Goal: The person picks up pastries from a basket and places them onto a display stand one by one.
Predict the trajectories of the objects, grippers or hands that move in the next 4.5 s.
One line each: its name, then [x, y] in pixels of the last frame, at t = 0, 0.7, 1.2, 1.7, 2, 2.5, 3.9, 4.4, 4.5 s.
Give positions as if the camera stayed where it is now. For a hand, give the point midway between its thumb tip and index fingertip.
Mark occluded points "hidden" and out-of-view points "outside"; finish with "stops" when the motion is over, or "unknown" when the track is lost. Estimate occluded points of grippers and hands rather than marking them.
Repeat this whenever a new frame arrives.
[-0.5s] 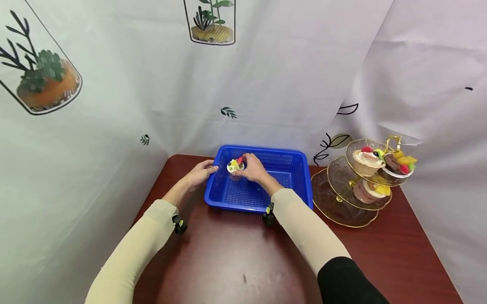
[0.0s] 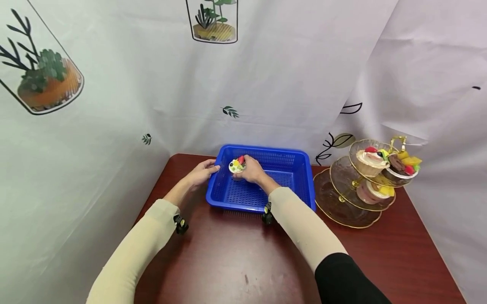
small round cake with white cream and fruit topping: [237, 167] [238, 162] [253, 166] [281, 174] [301, 178] [332, 183] [355, 183] stops
right hand: [233, 171] [233, 164] [249, 169] [281, 178] [300, 180] [334, 187] [357, 184] stops

